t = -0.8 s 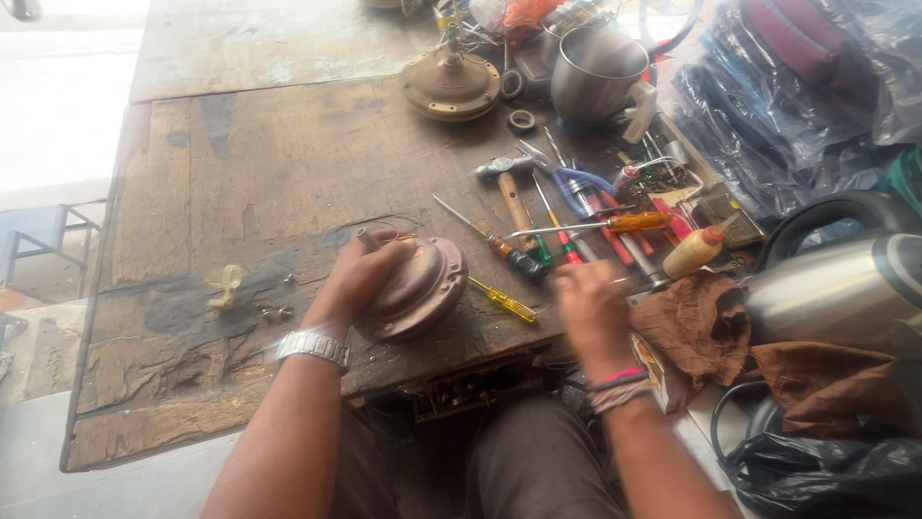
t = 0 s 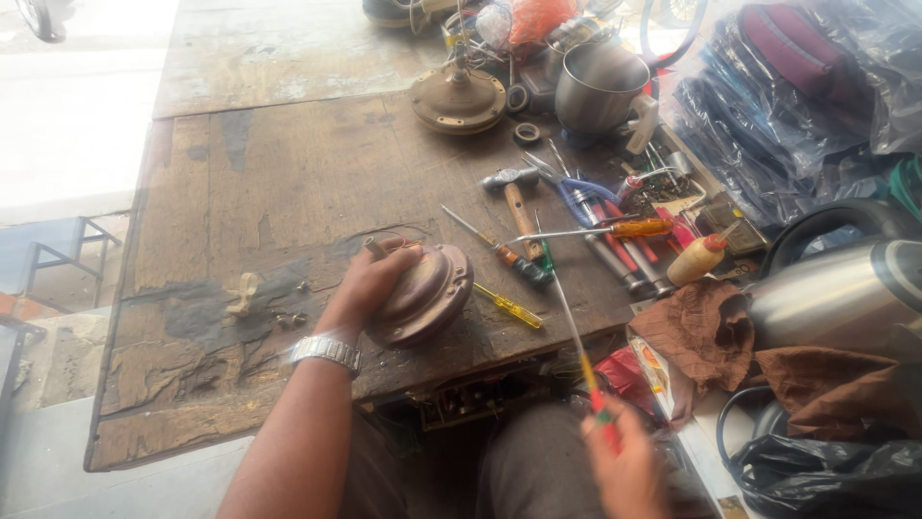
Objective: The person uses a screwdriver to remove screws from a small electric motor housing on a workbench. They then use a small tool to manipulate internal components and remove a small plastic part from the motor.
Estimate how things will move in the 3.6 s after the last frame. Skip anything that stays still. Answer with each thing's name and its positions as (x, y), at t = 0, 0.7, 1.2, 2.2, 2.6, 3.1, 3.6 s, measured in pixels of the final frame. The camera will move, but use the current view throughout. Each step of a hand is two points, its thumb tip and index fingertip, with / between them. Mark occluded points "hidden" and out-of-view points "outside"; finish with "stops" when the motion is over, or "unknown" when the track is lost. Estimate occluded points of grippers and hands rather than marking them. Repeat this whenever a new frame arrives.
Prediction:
long screwdriver with red and yellow handle: (583, 360) (517, 366) (485, 355) (520, 395) (524, 393) (531, 389) (498, 338)
left hand: (416, 250)/(413, 244) (408, 252)/(419, 253) (397, 242)/(411, 247) (391, 250)/(399, 254) (400, 260)/(403, 259) (422, 264)/(416, 256) (426, 271)/(416, 254)
right hand: (586, 415)/(600, 391) (532, 368)/(532, 361) (513, 375)/(516, 358) (550, 462)/(559, 419) (575, 470)/(563, 421) (567, 437)/(561, 397) (517, 338)/(517, 321)

